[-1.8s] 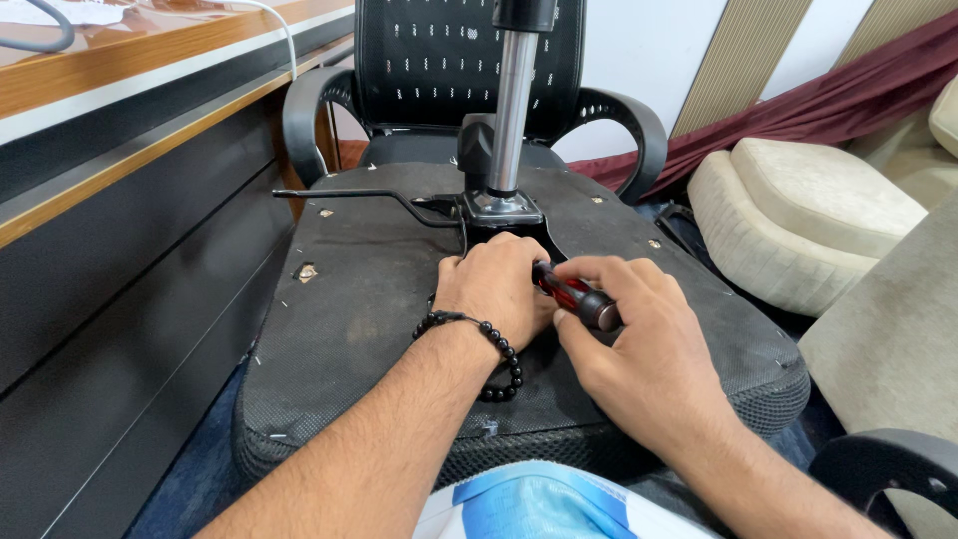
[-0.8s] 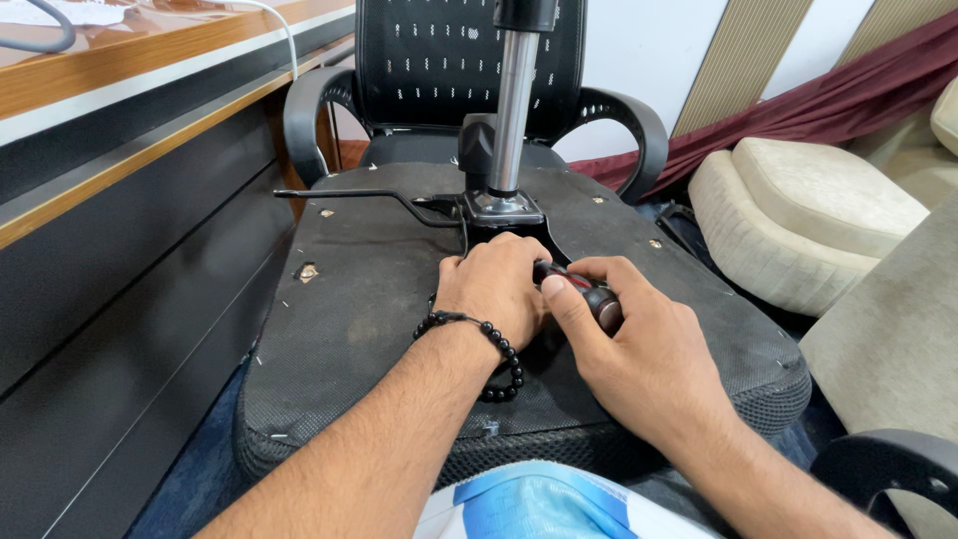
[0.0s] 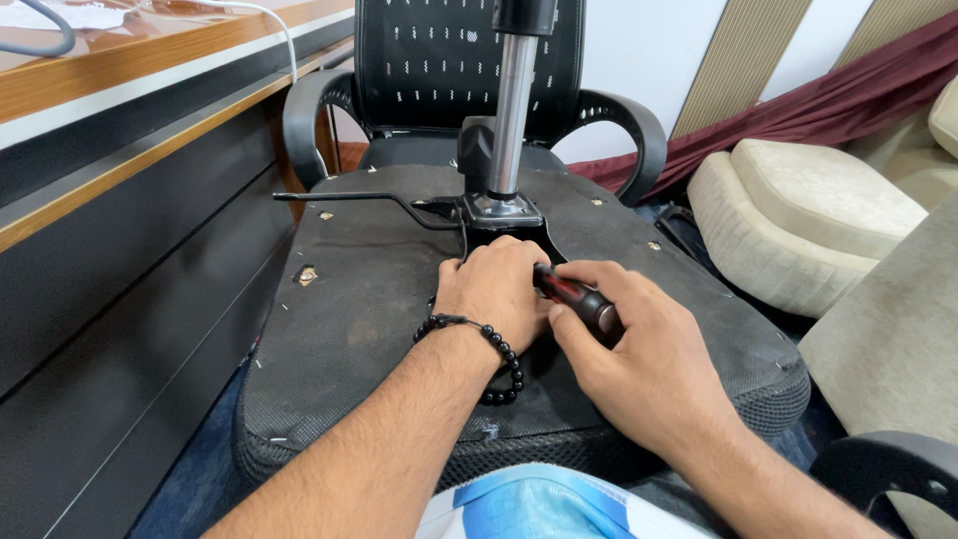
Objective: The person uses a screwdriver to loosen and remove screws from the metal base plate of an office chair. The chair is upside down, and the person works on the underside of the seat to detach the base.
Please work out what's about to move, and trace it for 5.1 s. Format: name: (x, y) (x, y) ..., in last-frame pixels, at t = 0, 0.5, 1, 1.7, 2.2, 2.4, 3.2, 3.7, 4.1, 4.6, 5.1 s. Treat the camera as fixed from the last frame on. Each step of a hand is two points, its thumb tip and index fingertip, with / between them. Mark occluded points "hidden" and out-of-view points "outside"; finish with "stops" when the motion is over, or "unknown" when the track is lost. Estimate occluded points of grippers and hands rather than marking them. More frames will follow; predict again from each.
red and black screwdriver: (569, 292) (576, 301) (576, 292) (573, 290) (577, 295) (573, 295) (574, 281) (561, 280) (641, 259) (644, 275) (630, 268)
left hand: (554, 308)/(544, 278) (560, 304)/(545, 273) (568, 305)/(546, 276) (568, 301)/(547, 274) (558, 306)/(547, 278) (559, 305)/(549, 276) (582, 302)/(552, 284) (580, 301)/(544, 260) (591, 297)/(520, 237) (539, 314)/(487, 261) (520, 286)/(511, 294)
right hand: (555, 306)/(562, 266) (556, 303)/(563, 274) (559, 296)/(583, 290) (566, 303)/(581, 280) (551, 291)/(582, 285) (550, 306)/(569, 276) (574, 302)/(586, 262) (581, 288)/(597, 276) (680, 268)/(714, 235) (693, 264)/(731, 223) (674, 266)/(708, 222)

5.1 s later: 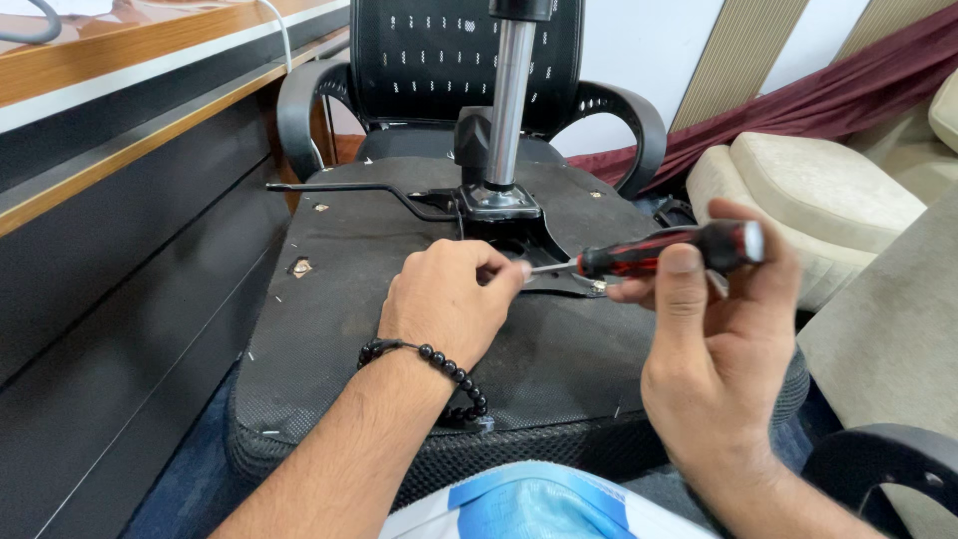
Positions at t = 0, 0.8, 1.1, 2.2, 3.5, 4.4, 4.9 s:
red and black screwdriver: (632, 259) (555, 229) (551, 199) (552, 190) (600, 216) (585, 217) (574, 228)
left hand: (519, 278)/(510, 286) (506, 268)/(504, 258) (505, 262)/(495, 258) (508, 270)/(500, 255) (515, 276)/(505, 266) stops
right hand: (677, 257)/(712, 211) (505, 233)/(510, 248) (506, 216)/(544, 199) (519, 198)/(555, 172) (568, 192)/(560, 203) (545, 196)/(577, 196) (532, 194)/(556, 210)

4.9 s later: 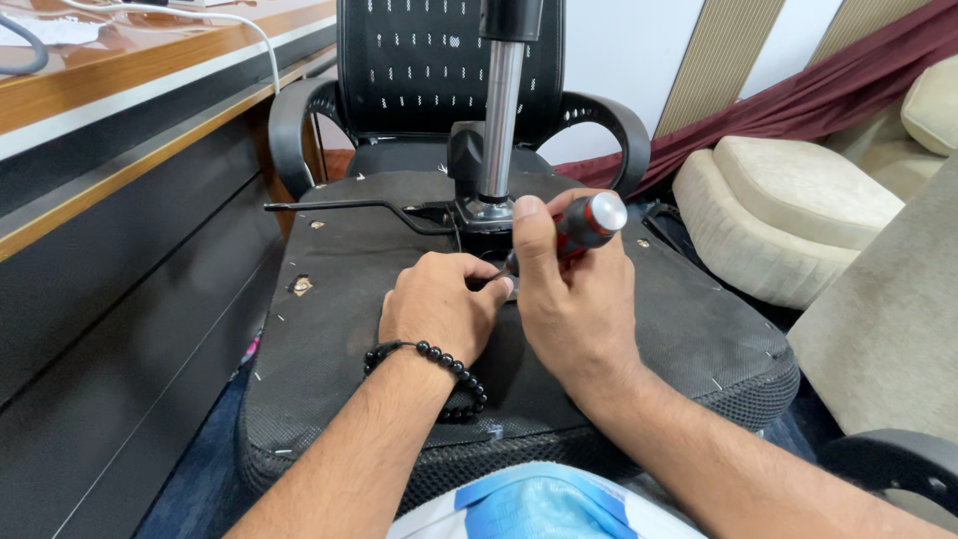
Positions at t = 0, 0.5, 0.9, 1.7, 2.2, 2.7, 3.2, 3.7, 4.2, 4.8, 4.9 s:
red and black screwdriver: (566, 240) (526, 204) (533, 208) (529, 214) (548, 239) (518, 247) (553, 259) (577, 233) (555, 218) (511, 248) (500, 233)
right hand: (524, 209)/(548, 223) (514, 223)/(535, 214) (553, 210)/(546, 189) (550, 220)/(559, 164) (511, 237)/(565, 216) (507, 254)/(507, 222) (526, 255)/(530, 248) (538, 209)/(580, 212) (539, 227)/(532, 210) (518, 261)/(512, 237) (499, 264)/(514, 216)

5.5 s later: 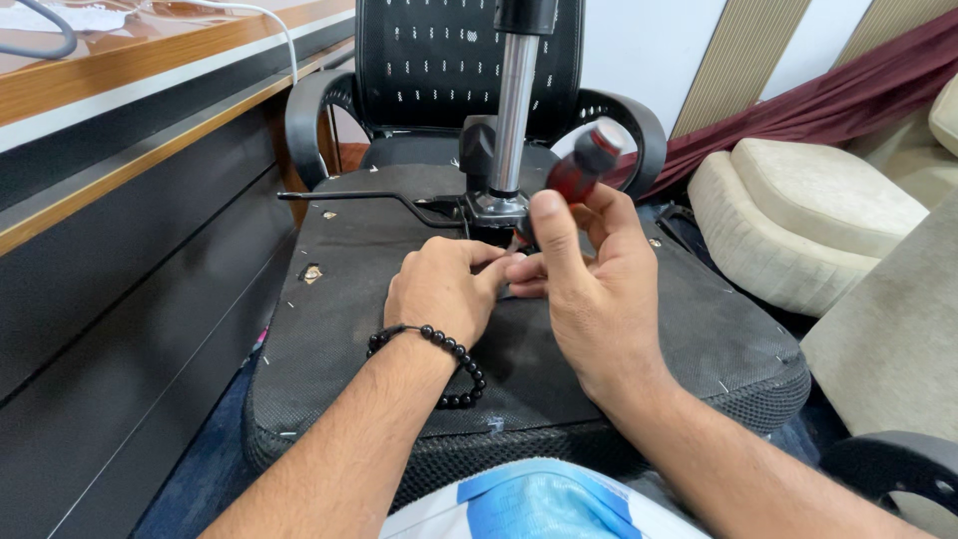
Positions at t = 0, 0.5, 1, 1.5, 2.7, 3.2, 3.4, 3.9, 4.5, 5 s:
red and black screwdriver: (563, 184) (589, 211) (586, 212) (670, 193) (575, 262) (594, 259) (592, 242) (601, 206) (604, 188) (583, 189)
left hand: (516, 260)/(507, 254) (530, 274)/(508, 272) (527, 273)/(507, 274) (516, 288)/(492, 264) (563, 284)/(548, 286) (568, 277)/(568, 287) (565, 274)/(570, 284) (569, 270)/(570, 264) (552, 266)/(567, 255) (558, 263)/(562, 250)
right hand: (550, 203)/(554, 190) (556, 197)/(571, 193) (549, 204)/(588, 194) (637, 174)/(663, 177) (587, 268)/(588, 231) (665, 205)/(630, 222) (640, 206)/(634, 212) (568, 208)/(622, 197) (594, 197)/(624, 186) (572, 211)/(601, 192)

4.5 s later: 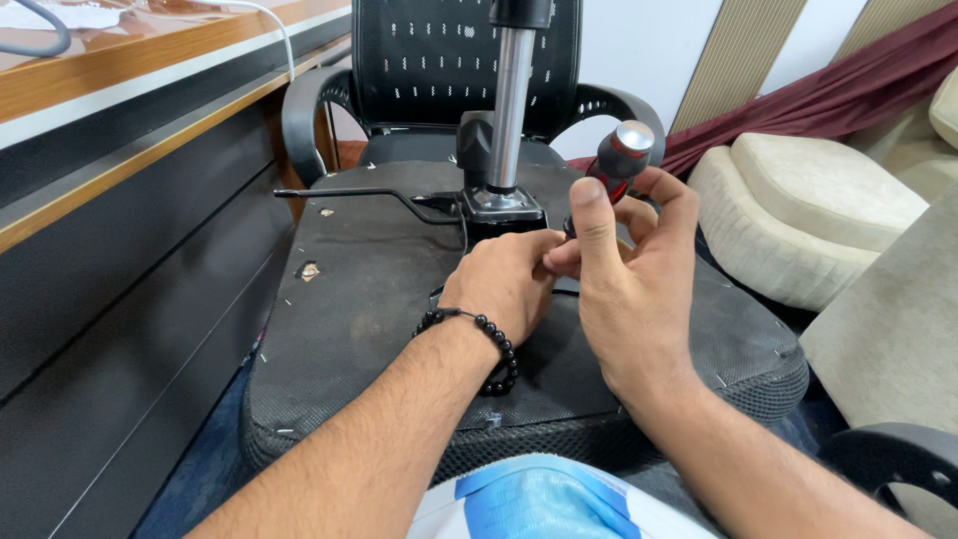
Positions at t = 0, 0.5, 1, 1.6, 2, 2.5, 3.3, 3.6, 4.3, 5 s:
red and black screwdriver: (602, 183) (581, 183) (598, 188) (589, 180) (592, 193) (599, 187) (595, 188) (596, 181) (582, 183) (581, 176)
right hand: (592, 191)/(622, 181) (570, 205)/(600, 186) (582, 199)/(585, 182) (583, 198)/(586, 172) (566, 209)/(597, 195) (577, 205)/(604, 187) (573, 208)/(610, 191) (591, 198)/(593, 184) (565, 205)/(586, 197) (581, 194)/(580, 184)

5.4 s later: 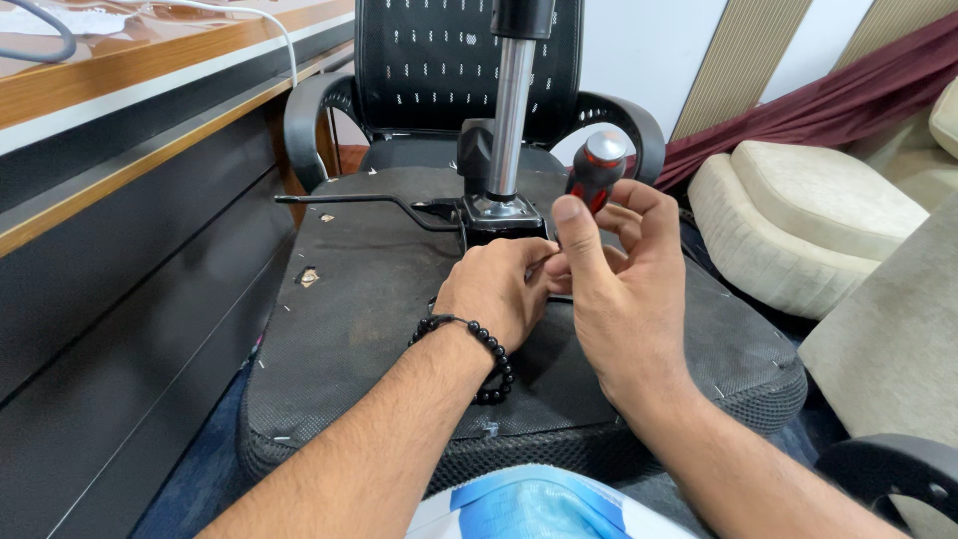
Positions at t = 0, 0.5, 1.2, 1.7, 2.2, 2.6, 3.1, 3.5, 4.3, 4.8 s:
red and black screwdriver: (585, 190) (577, 198) (577, 188) (587, 206) (566, 191) (579, 193) (622, 213) (605, 205) (649, 214) (600, 227)
left hand: (551, 274)/(559, 261) (555, 260)/(552, 259) (539, 279)/(554, 252) (543, 271)/(554, 261) (541, 274)/(551, 250) (543, 284)/(562, 249) (567, 265)/(569, 254) (568, 258)/(567, 253) (585, 283)/(581, 250) (394, 225)/(405, 262)
right hand: (571, 211)/(602, 194) (557, 215)/(567, 197) (581, 206)/(582, 201) (561, 219)/(582, 199) (571, 211)/(592, 189) (576, 210)/(562, 195) (592, 204)/(650, 193) (619, 196)/(625, 166) (607, 207)/(652, 204) (639, 193)/(617, 189)

